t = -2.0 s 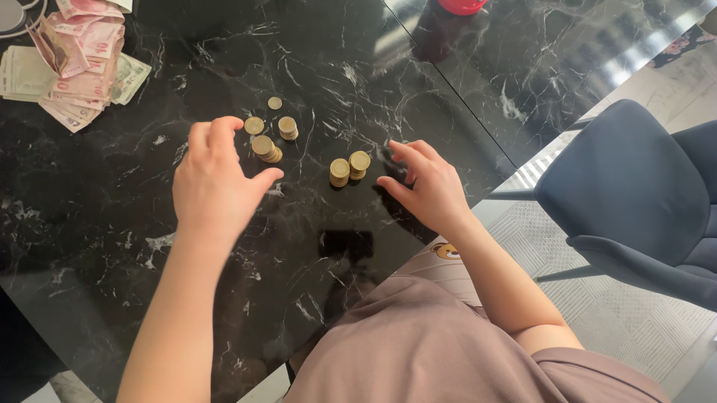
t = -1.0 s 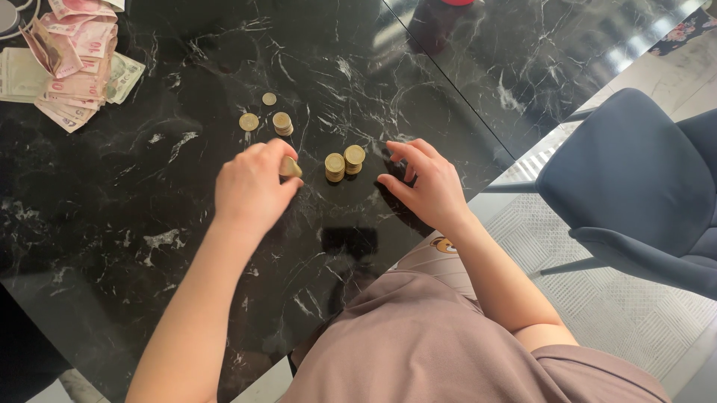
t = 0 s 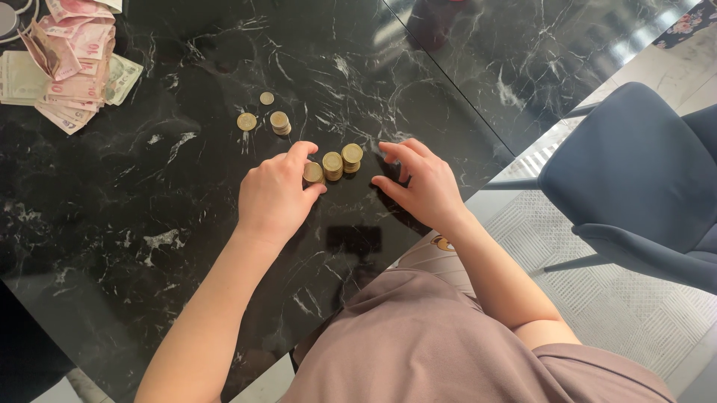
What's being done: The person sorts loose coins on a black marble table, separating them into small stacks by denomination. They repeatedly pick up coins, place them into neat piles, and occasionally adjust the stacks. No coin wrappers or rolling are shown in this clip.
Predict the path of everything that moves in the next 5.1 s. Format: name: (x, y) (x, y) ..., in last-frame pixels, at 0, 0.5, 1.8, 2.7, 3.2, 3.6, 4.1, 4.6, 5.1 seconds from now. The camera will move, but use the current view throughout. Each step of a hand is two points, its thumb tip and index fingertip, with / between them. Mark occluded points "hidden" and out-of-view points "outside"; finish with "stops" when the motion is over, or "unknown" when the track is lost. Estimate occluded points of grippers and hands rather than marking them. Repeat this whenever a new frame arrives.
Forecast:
left hand: (317, 192)/(311, 153) (318, 188)/(310, 153) (318, 181)/(304, 151) (312, 188)/(303, 155) (317, 179)/(309, 154) (317, 181)/(308, 154) (307, 195)/(299, 178) (305, 190)/(300, 181) (268, 154)/(266, 110)
right hand: (376, 179)/(382, 146) (359, 181)/(363, 148) (342, 160)/(349, 138) (339, 180)/(337, 130) (343, 166)/(346, 139) (344, 167)/(346, 138) (361, 174)/(362, 156) (364, 171)/(362, 162) (375, 172)/(372, 153)

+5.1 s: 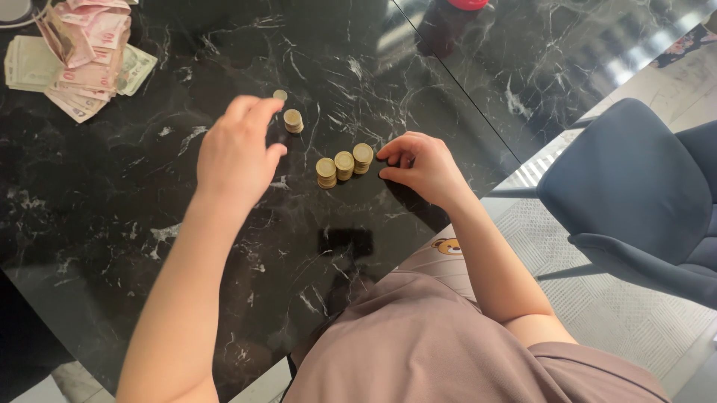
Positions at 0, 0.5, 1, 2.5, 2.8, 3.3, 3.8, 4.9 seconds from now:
narrow stack of smaller coins: (292, 120) (314, 131) (334, 141) stops
large gold-rimmed coin: (256, 116) (256, 116) (256, 116) (266, 122) (307, 147) stops
small silver coin: (280, 95) (280, 95) (280, 95) (280, 95) (280, 95) (280, 95) hidden (315, 130)
left hand: (279, 153)/(279, 109) (295, 130)/(307, 125) (324, 151)/(338, 147) (262, 132)/(259, 121) (301, 146)/(305, 142) (273, 90)/(265, 82) (278, 110)/(275, 105) (312, 123)/(312, 119)

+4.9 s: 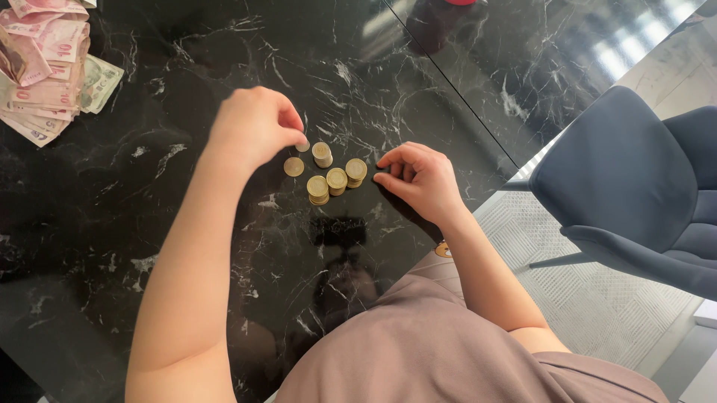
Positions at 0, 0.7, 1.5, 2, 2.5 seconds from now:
left hand: (299, 137)/(299, 133) (268, 198)/(272, 178) (300, 198)/(295, 145) (308, 201)/(306, 140) (333, 200)/(313, 177)
right hand: (379, 177)/(380, 165) (342, 188)/(342, 157) (354, 207)/(359, 149) (356, 211)/(358, 149) (355, 202)/(354, 156)

